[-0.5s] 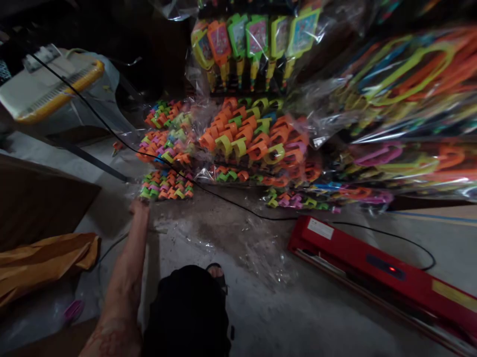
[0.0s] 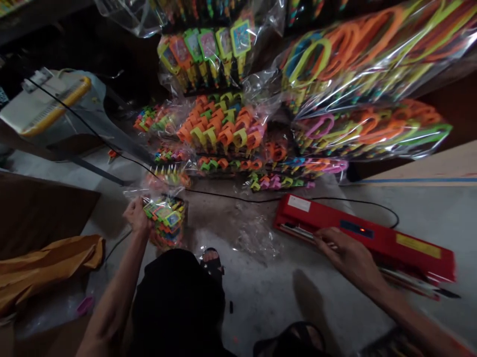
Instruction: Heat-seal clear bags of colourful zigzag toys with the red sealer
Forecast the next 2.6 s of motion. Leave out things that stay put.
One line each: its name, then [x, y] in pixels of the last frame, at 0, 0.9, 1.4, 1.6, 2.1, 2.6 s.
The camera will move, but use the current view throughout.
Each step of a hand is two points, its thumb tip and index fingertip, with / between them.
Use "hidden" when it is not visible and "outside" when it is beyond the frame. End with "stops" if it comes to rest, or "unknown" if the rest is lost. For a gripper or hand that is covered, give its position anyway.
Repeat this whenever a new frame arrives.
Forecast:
red heat sealer: [361, 241] [361, 241] [361, 241] [361, 241] [361, 241] [363, 221]
bag of green, orange and pink zigzag toys: [165, 219] [295, 251] [332, 294] [328, 289] [324, 283] [344, 283]
left hand: [141, 194]/[142, 199] [307, 228]/[292, 225] [334, 245]/[321, 240] [317, 230]/[311, 231] [304, 220]/[303, 231] [312, 222]/[310, 227]
right hand: [313, 235]/[313, 242] [320, 252]/[306, 246] [373, 251]/[375, 266] unknown

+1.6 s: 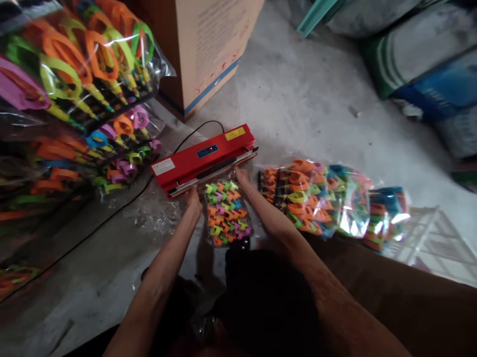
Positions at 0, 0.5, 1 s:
bag of green, orange and pink zigzag toys: [227, 211] [223, 210] [227, 201]
left hand: [197, 182]/[194, 187] [187, 182]/[191, 190] [187, 181]/[188, 188]

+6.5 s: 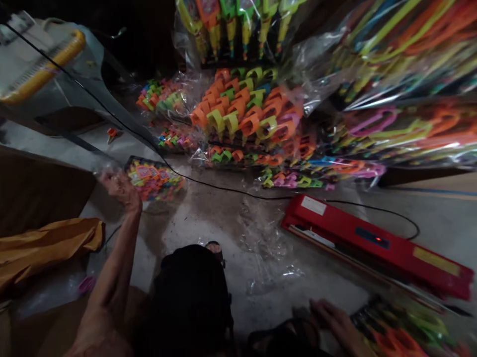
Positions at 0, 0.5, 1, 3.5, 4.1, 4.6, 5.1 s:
red heat sealer: [373, 248] [373, 248] [373, 248] [373, 248] [386, 236] [384, 232] [399, 236]
bag of multicoloured zigzag toys: [151, 180] [263, 209] [327, 328] [336, 289] [352, 295] [344, 294] [344, 293]

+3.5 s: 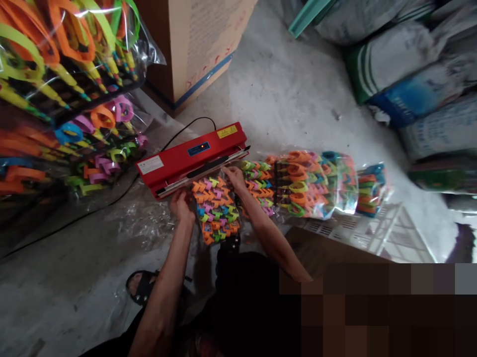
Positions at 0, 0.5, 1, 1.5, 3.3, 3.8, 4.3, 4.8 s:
bag of multicoloured zigzag toys: [215, 208] [220, 203] [222, 203] [221, 203] [206, 228] [222, 198] [221, 197] [272, 169]
left hand: [187, 190]/[182, 187] [179, 182]/[180, 185] [185, 179]/[185, 179] [189, 174]/[188, 177] [186, 191]/[184, 197] [188, 189]/[187, 191] [189, 179]/[186, 181] [147, 170]/[143, 173]
right hand: [218, 167]/[224, 173] [221, 161]/[222, 162] [209, 165]/[212, 168] [209, 164]/[212, 168] [213, 229]/[215, 217] [229, 211]/[226, 181] [234, 190]/[232, 192] [299, 147]/[307, 148]

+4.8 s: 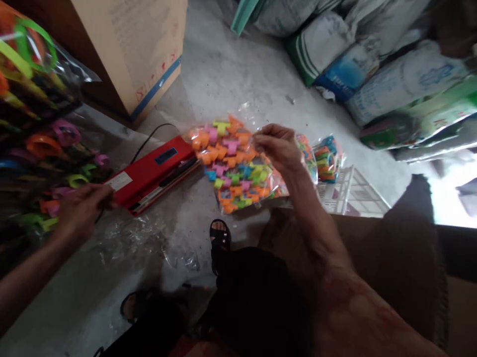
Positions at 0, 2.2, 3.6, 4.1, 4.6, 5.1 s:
red heat sealer: [155, 173] [119, 280] hidden hidden hidden hidden
black power cord: [160, 126] outside outside stops
left hand: [112, 190]/[110, 194] outside unknown
right hand: [249, 139]/[257, 138] [133, 231]/[142, 219] unknown

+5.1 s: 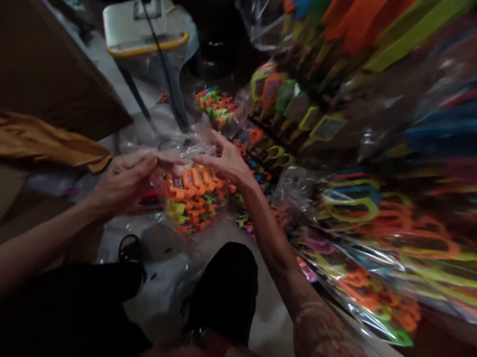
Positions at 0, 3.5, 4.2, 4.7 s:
red heat sealer: [145, 201] [145, 201] [126, 202] [130, 203]
bag of mostly orange zigzag toys: [194, 194] [169, 237] stops
left hand: [170, 156]/[166, 169] [145, 218]/[140, 216] [147, 202]/[138, 205] [96, 183]/[92, 195]
right hand: [187, 157]/[195, 140] [186, 207]/[187, 206] [173, 206]/[174, 204] [171, 206]/[171, 204]

